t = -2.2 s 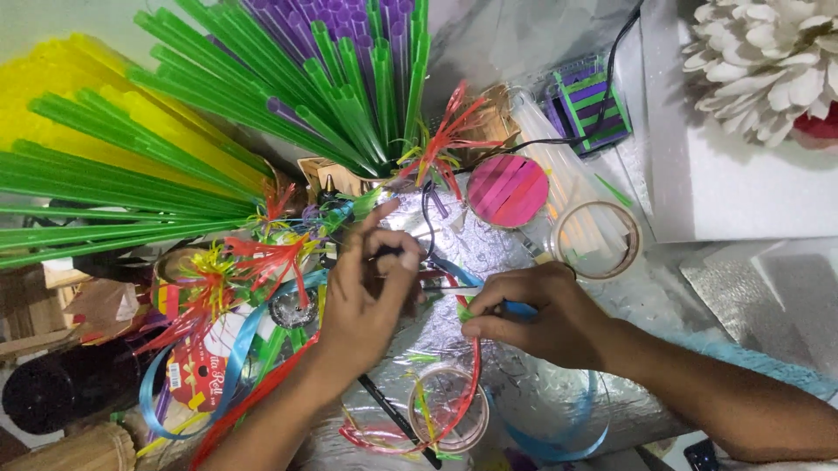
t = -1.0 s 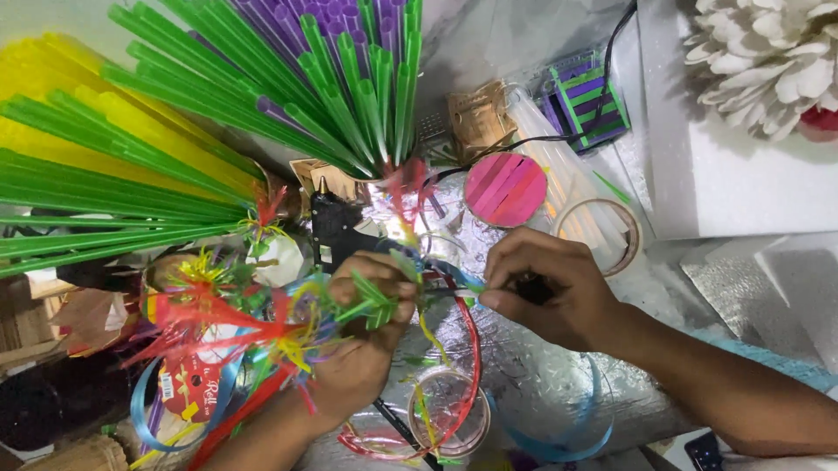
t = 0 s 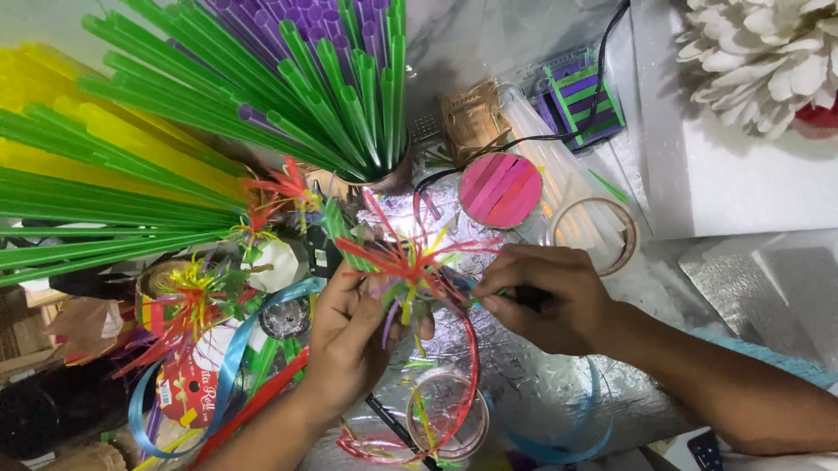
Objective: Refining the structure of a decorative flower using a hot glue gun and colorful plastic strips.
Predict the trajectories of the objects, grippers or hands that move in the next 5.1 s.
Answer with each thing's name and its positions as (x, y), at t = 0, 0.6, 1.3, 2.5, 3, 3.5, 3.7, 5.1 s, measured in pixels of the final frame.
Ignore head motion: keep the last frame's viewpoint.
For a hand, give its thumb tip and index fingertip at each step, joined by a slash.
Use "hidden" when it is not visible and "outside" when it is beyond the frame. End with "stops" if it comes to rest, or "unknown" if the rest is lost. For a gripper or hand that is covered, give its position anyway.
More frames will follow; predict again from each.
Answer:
plastic straw flower sprig with red blooms: (367, 251) (354, 288) (246, 350) (200, 358) (291, 335) (344, 334) (360, 342) (351, 338)
black hot glue gun: (319, 246) (319, 246) (382, 269) (371, 351) (402, 411) (407, 375) (413, 367) (462, 360)
small green plastic leaf piece: (470, 301) (452, 315) (436, 327) (436, 327) hidden hidden hidden hidden
left hand: (385, 293)/(403, 272) (403, 312)/(412, 304) (280, 353)/(283, 336) (302, 349)/(274, 344) (364, 302)/(393, 295) (293, 325)/(393, 292) (316, 307)/(394, 291) (394, 290)/(385, 304)
right hand: (485, 300)/(480, 296) (463, 325)/(431, 323) (425, 290)/(407, 264) (451, 318)/(448, 269) (478, 357)/(462, 313) (464, 337)/(468, 318) (464, 333)/(471, 316) (483, 328)/(484, 316)

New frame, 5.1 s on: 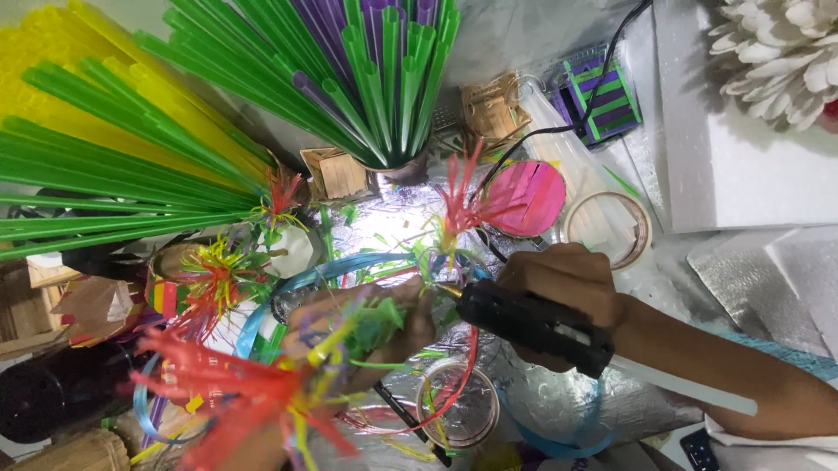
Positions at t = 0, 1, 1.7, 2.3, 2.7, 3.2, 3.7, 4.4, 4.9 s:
plastic straw flower sprig with red blooms: (356, 330) (354, 261) (347, 283) (343, 294) (343, 297) (333, 291) (220, 304) (250, 286) (271, 287)
black hot glue gun: (530, 326) (530, 329) (524, 329) (523, 323) (522, 325) (548, 340) (420, 288) (343, 204) (360, 225)
left hand: (400, 282)/(391, 296) (431, 300)/(412, 288) (421, 293)/(433, 299) (412, 300)/(421, 290) (407, 296)/(416, 289) (414, 288)/(424, 295) (337, 293)/(297, 277) (336, 313)/(343, 295) (374, 297)/(365, 277)
right hand: (504, 315)/(502, 305) (505, 316)/(497, 304) (501, 330)/(502, 303) (499, 320)/(502, 301) (494, 318)/(500, 300) (521, 343)/(501, 298) (460, 304)/(456, 267) (407, 249)/(392, 230) (457, 304)/(445, 300)

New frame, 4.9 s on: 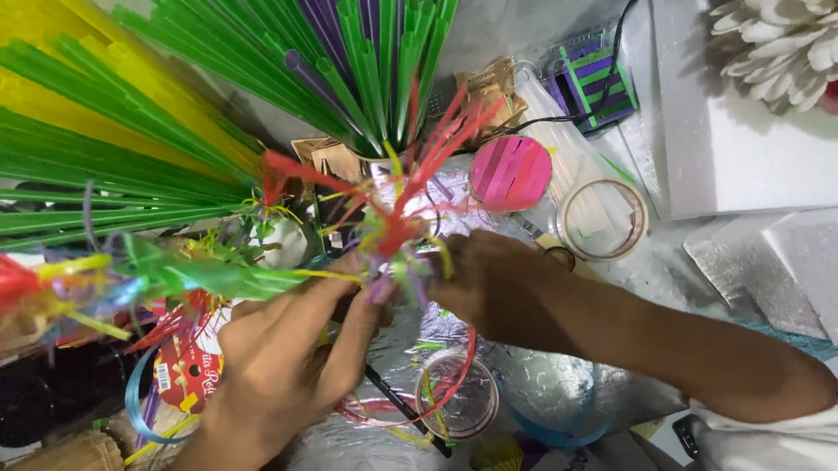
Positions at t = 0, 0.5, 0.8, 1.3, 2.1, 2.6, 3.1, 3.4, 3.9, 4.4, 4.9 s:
plastic straw flower sprig with red blooms: (268, 277) (307, 255) (334, 257) (357, 258) (380, 263) (382, 261) (393, 272) (400, 278) (404, 278) (416, 270) (413, 277)
small green plastic leaf piece: (461, 299) (472, 292) (479, 287) (476, 283) (484, 281) (477, 280) (480, 273) (481, 273) (478, 273) (483, 271) hidden
left hand: (374, 286)/(365, 266) (413, 281)/(396, 241) (437, 289)/(421, 238) (448, 291)/(440, 243) (456, 297)/(433, 299) (456, 295)/(437, 296) (392, 302)/(459, 290) (394, 304)/(462, 298) (402, 306)/(465, 293) (397, 300)/(470, 294) (412, 302)/(463, 291)
right hand: (456, 294)/(443, 290) (451, 321)/(454, 323) (480, 311)/(494, 283) (488, 300)/(490, 297) (502, 282)/(505, 286) (489, 296)/(495, 275) (495, 267)/(490, 255) (502, 262)/(491, 254) (491, 271)/(487, 259) (488, 261)/(489, 253) (496, 266)/(486, 258)

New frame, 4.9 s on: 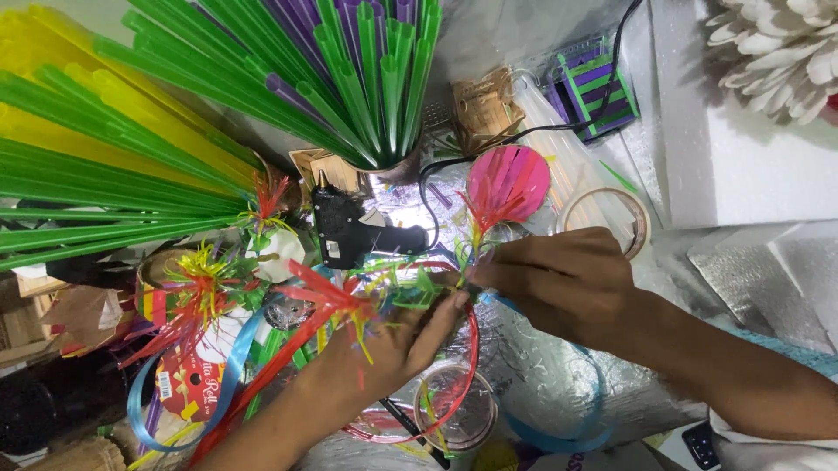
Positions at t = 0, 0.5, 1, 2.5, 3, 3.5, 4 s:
plastic straw flower sprig with red blooms: (407, 290) (408, 296) (434, 321) (407, 311) (392, 299) (392, 296) (392, 304)
left hand: (409, 313)/(458, 303) (407, 309)/(460, 298) (420, 310)/(435, 324) (423, 298)/(448, 287) (450, 313)/(447, 316) (454, 316)/(440, 348) (447, 312)/(461, 296)
right hand: (488, 281)/(478, 273) (481, 276)/(479, 278) (476, 284)/(479, 274) (480, 285)/(486, 277) (478, 294)/(480, 299) (485, 294)/(500, 301) (482, 291)/(487, 301)

